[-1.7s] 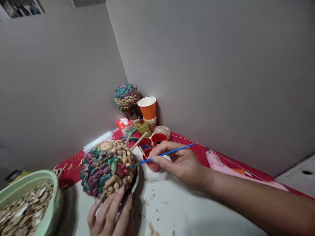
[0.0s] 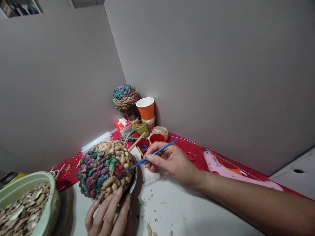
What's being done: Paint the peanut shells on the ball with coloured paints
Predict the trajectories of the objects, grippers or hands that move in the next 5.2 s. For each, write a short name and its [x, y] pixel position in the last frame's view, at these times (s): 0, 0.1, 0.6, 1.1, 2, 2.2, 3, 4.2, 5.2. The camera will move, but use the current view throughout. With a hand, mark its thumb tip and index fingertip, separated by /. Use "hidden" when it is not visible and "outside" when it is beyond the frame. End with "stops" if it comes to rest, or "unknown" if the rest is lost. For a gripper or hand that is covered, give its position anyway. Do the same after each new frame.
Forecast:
blue paintbrush: [154, 154] [153, 154] [153, 155] [157, 164] [166, 183] [165, 182] [164, 177] [165, 177] [167, 171]
right hand: [144, 155]/[147, 157] [144, 156]/[147, 157] [144, 158]/[147, 159] [145, 169]/[143, 168] [147, 184]/[139, 185] [151, 182]/[144, 187] [150, 176]/[142, 175] [152, 177]/[142, 175] [153, 172]/[147, 174]

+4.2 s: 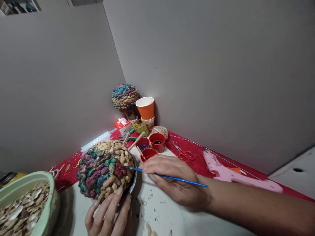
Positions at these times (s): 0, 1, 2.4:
blue paintbrush: [165, 176] [167, 170] [169, 164]
right hand: [152, 176]/[142, 175] [153, 172]/[146, 173] [155, 165]/[151, 167]

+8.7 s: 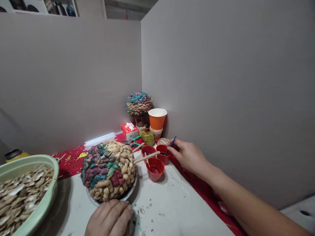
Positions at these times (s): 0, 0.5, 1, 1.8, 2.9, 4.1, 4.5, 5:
blue paintbrush: [172, 144] [181, 135] [179, 139] [186, 135] [167, 171] [163, 170] [164, 169] [171, 180]
right hand: [169, 147]/[167, 148] [178, 134]/[177, 135] [177, 137]/[177, 137] [178, 131]/[182, 135] [163, 168]/[167, 173] [158, 164]/[164, 172] [157, 164]/[163, 172] [163, 179]/[162, 179]

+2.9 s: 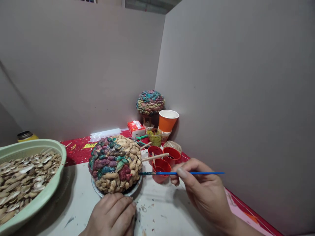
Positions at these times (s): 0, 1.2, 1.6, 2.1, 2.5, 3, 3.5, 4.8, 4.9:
blue paintbrush: [181, 173] [175, 172] [176, 171] [185, 183] [183, 185] stops
left hand: [130, 214]/[136, 207] [132, 210]/[137, 205] [130, 207]/[137, 204] [129, 207]/[137, 204] [131, 209]/[137, 204] [130, 209]/[136, 203] [130, 207]/[137, 203] stops
right hand: [177, 169]/[180, 175] [171, 164]/[174, 173] [170, 164]/[174, 174] [175, 181]/[175, 180] [173, 184]/[174, 183] [177, 188]/[176, 189] [175, 187]/[175, 191] [175, 185]/[174, 187] [176, 184]/[174, 186]

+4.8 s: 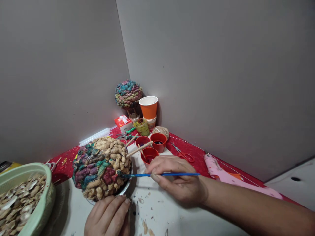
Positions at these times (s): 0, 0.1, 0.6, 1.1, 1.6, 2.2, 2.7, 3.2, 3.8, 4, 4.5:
blue paintbrush: [160, 174] [162, 175] [160, 175] [162, 171] [161, 165] [160, 167] [160, 161] [158, 164] [160, 165] [160, 168] [162, 174]
right hand: [154, 176]/[152, 180] [155, 175]/[152, 179] [152, 178]/[149, 178] [153, 172]/[152, 175] [151, 166]/[152, 169] [148, 166]/[150, 171] [150, 160]/[152, 167] [150, 165]/[148, 167] [152, 165]/[151, 168] [152, 170]/[150, 174] [154, 175]/[152, 179]

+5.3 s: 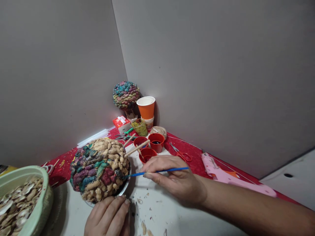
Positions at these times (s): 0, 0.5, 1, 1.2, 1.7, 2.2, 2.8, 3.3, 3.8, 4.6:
blue paintbrush: [156, 172] [155, 169] [157, 167] [160, 169] [160, 176] [160, 179] [162, 180] [158, 181] [160, 180] [163, 181]
left hand: [120, 211]/[127, 204] [120, 212]/[127, 205] [121, 213]/[128, 204] [120, 212]/[127, 205] [121, 211]/[127, 204] [117, 209]/[125, 201] [116, 206]/[125, 198] [115, 208]/[123, 204] [107, 205]/[96, 215] [94, 189]/[61, 178]
right hand: [146, 176]/[144, 179] [146, 172]/[146, 174] [147, 170]/[147, 172] [150, 172]/[150, 172] [151, 179]/[148, 181] [151, 182]/[147, 184] [152, 179]/[149, 185] [151, 181]/[150, 187] [152, 180]/[149, 185] [153, 175]/[144, 180]

